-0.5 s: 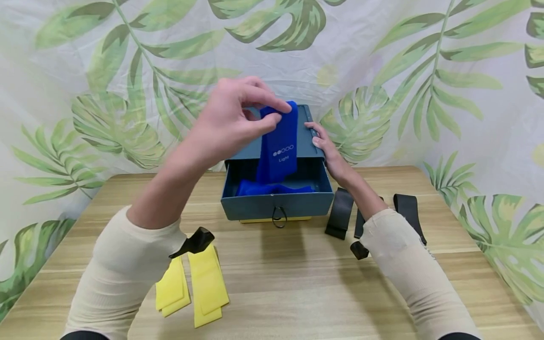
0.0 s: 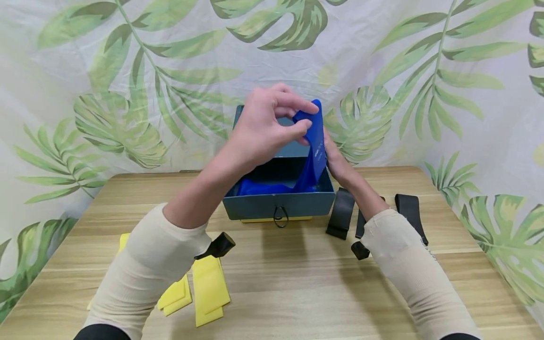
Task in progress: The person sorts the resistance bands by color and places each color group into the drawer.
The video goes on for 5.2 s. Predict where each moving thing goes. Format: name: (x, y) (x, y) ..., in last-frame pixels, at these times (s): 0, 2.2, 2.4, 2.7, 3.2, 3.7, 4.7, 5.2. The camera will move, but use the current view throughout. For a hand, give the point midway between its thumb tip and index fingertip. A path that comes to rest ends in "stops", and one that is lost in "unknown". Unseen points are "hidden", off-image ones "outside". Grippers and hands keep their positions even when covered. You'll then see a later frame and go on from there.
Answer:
blue resistance band: (313, 151) (321, 153) (311, 163) (271, 172) (259, 182) stops
left hand: (302, 122) (311, 131) (291, 148) (257, 163) (238, 181) (238, 187) (267, 223) (269, 216)

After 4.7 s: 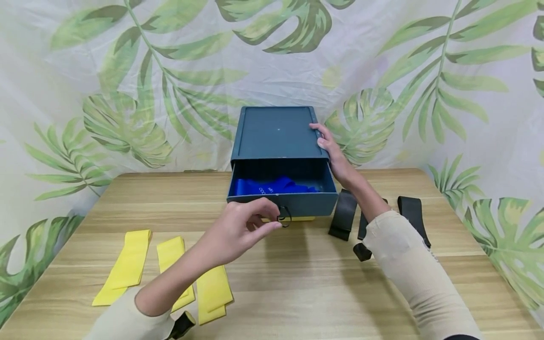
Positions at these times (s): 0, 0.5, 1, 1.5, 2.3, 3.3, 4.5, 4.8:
teal drawer with loop handle: (283, 198) (282, 192) (283, 172) stops
teal drawer with loop handle: hidden hidden (286, 195) (281, 194) (281, 216) stops
yellow resistance band: (214, 290) (214, 290) (214, 290) (214, 290) (214, 290) (214, 290) (218, 262) (222, 247)
left hand: (271, 222) (273, 215) (269, 184) (274, 215) (272, 238) (206, 222) (202, 236) (202, 226)

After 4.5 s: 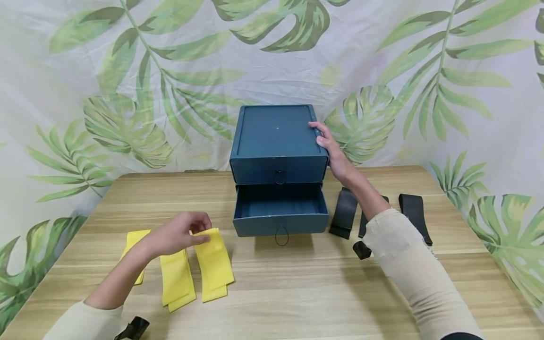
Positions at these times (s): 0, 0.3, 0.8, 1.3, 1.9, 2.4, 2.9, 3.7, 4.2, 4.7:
yellow resistance band: (214, 263) (216, 248) (204, 202) (208, 178) (265, 176) (301, 170) (310, 190) (299, 200) (289, 204) (278, 205)
left hand: (202, 236) (202, 226) (194, 189) (197, 164) (259, 159) (300, 151) (310, 174) (287, 195) (269, 200) (255, 200)

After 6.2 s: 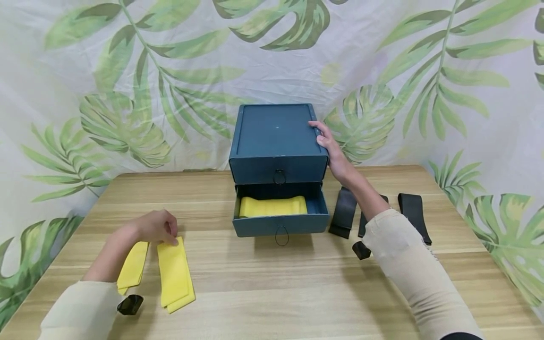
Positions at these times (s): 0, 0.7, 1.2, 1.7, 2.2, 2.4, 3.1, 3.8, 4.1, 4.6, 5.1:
yellow resistance band: (175, 273) (183, 252) (192, 241) (197, 230) (202, 217) (205, 213) (220, 196) (276, 190) (296, 184) (306, 185) (309, 193)
left hand: (167, 239) (179, 223) (189, 215) (193, 208) (192, 196) (194, 194) (209, 180) (262, 165) (283, 155) (302, 160) (301, 176)

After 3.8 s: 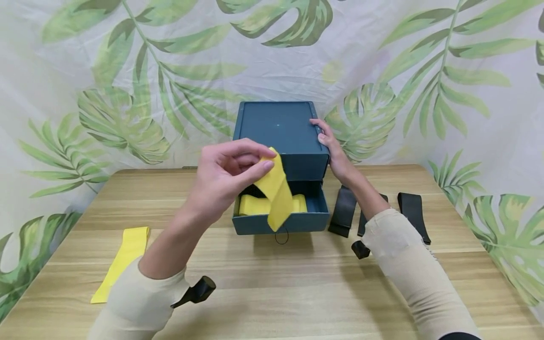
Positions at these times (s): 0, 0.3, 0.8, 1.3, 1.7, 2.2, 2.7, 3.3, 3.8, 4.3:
yellow resistance band: (277, 189) (298, 182) (307, 184) (310, 192) (298, 199) (291, 203) (284, 205) stops
left hand: (263, 163) (285, 153) (303, 158) (302, 174) (283, 188) (271, 196) (259, 197) (256, 199) (222, 188) (159, 208)

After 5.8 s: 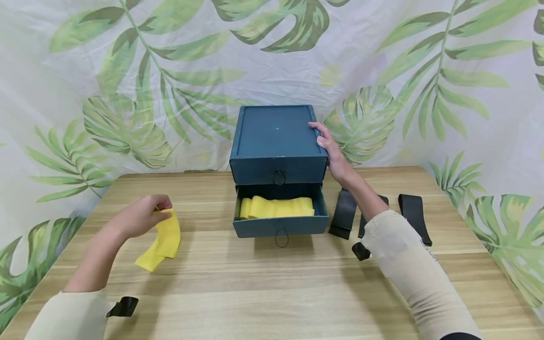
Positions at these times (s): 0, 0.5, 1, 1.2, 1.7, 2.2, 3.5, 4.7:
yellow resistance band: (165, 240) (190, 216) hidden hidden (214, 191) (246, 187) (312, 186) (279, 205)
left hand: (164, 214) (187, 195) (192, 186) (195, 185) (199, 174) (232, 170) (305, 169) (254, 202)

